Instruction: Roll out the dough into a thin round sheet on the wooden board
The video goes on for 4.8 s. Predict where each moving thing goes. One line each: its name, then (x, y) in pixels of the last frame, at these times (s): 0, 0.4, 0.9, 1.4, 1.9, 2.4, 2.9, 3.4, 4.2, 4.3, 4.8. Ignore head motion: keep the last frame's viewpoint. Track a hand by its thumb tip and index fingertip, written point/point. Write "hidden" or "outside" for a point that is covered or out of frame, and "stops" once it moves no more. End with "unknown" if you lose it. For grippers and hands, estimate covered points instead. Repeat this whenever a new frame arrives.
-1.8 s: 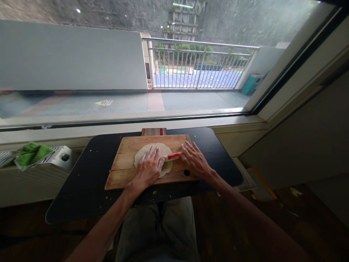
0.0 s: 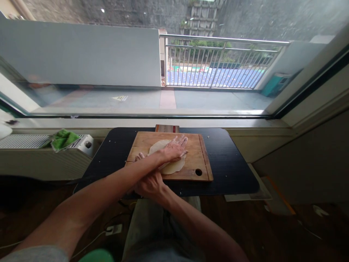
wooden rolling pin with red label: hidden (157, 153) (157, 152) (159, 150) (161, 152) (161, 153) (160, 156) (161, 151) (161, 157) (160, 155) (160, 143)
right hand: (131, 177)/(128, 166) (134, 141)/(140, 133) unknown

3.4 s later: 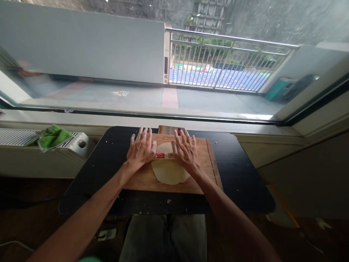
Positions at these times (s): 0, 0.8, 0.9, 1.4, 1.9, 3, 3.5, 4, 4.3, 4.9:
wooden rolling pin with red label: (164, 156) (163, 163) (163, 161) (163, 146) (163, 164) (165, 167) (164, 172) (172, 171) (172, 171) (172, 168)
left hand: (154, 141)/(151, 128) (151, 154)/(150, 140) (151, 151)/(150, 137) (153, 134)/(150, 123) (154, 157)/(151, 142) (156, 167)/(154, 154) (136, 176)/(148, 164) (151, 160)/(155, 158) (158, 155)/(159, 145) (153, 153)/(152, 141)
right hand: (173, 141)/(175, 130) (171, 158)/(173, 141) (171, 153)/(173, 138) (169, 134)/(170, 123) (170, 163)/(170, 147) (175, 175)/(176, 159) (190, 179)/(176, 167) (193, 169)/(188, 164) (188, 156)/(190, 146) (187, 153)/(189, 142)

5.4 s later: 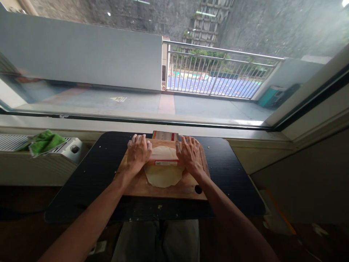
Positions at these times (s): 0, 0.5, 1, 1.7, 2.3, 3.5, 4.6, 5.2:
wooden rolling pin with red label: (163, 162) (162, 170) (163, 156) (161, 165) (164, 150) (164, 147) (164, 149) (167, 143)
left hand: (148, 141)/(146, 137) (146, 156)/(145, 144) (148, 134)/(146, 128) (149, 157)/(149, 141) (154, 133)/(152, 124) (156, 133)/(154, 124) (157, 143)/(156, 134) (160, 129)/(160, 123)
right hand: (177, 141)/(179, 136) (174, 159)/(177, 146) (174, 138)/(177, 129) (174, 159)/(177, 148) (173, 132)/(176, 127) (173, 136)/(174, 129) (172, 143)/(174, 134) (172, 129)/(176, 123)

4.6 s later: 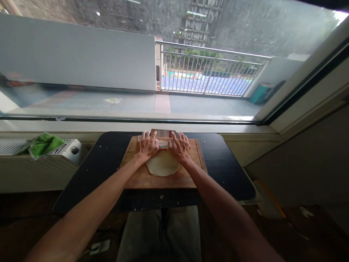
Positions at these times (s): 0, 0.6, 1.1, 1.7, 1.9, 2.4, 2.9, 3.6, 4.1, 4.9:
wooden rolling pin with red label: (163, 146) (165, 140) (164, 146) (163, 139) (164, 139) (164, 148) (165, 156) (166, 151) (165, 165) (164, 154)
left hand: (156, 140)/(155, 132) (158, 128)/(157, 122) (160, 142)/(157, 133) (154, 127)/(153, 122) (155, 125)/(154, 123) (153, 143)/(149, 136) (154, 155)/(150, 144) (154, 145)/(151, 135) (150, 163)/(147, 152) (151, 146)/(149, 132)
right hand: (170, 140)/(172, 131) (170, 127)/(172, 121) (172, 143)/(174, 134) (172, 129)/(173, 121) (172, 127)/(173, 119) (173, 146)/(177, 138) (175, 156)/(176, 147) (179, 145)/(183, 136) (179, 169)/(182, 154) (175, 147)/(177, 140)

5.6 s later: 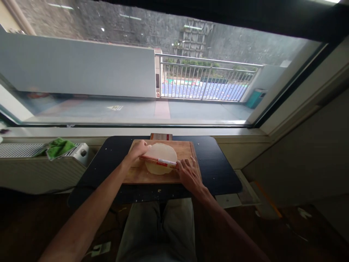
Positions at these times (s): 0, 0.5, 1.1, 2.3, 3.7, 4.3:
wooden rolling pin with red label: (162, 162) (179, 157) (188, 144) (160, 160) (161, 161) (158, 174)
left hand: (151, 145)/(148, 149) (158, 151)/(153, 149) (152, 151)/(148, 151) (147, 150)/(147, 142) (150, 150)/(149, 140) (146, 176)/(144, 162)
right hand: (179, 167)/(175, 165) (193, 169)/(192, 166) (198, 162)/(196, 161) (172, 151)/(171, 142) (173, 155)/(172, 143) (171, 175)/(171, 162)

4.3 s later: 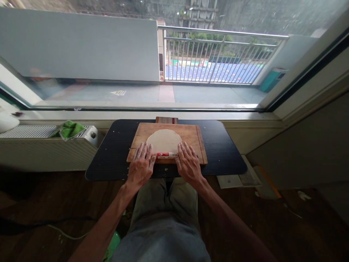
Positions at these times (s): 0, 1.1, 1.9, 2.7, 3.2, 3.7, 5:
wooden rolling pin with red label: (165, 155) (168, 134) (164, 142) (165, 131) (165, 131) (166, 138) (167, 130)
left hand: (154, 157)/(152, 144) (158, 117)/(155, 110) (155, 137)/(153, 130) (157, 122)/(151, 115) (156, 119)/(151, 115) (156, 133)/(155, 127) (160, 125)/(158, 120)
right hand: (177, 157)/(177, 145) (175, 115)/(176, 109) (173, 137)/(174, 126) (169, 121)/(173, 115) (170, 120)/(173, 117) (175, 134)/(176, 125) (171, 123)/(174, 116)

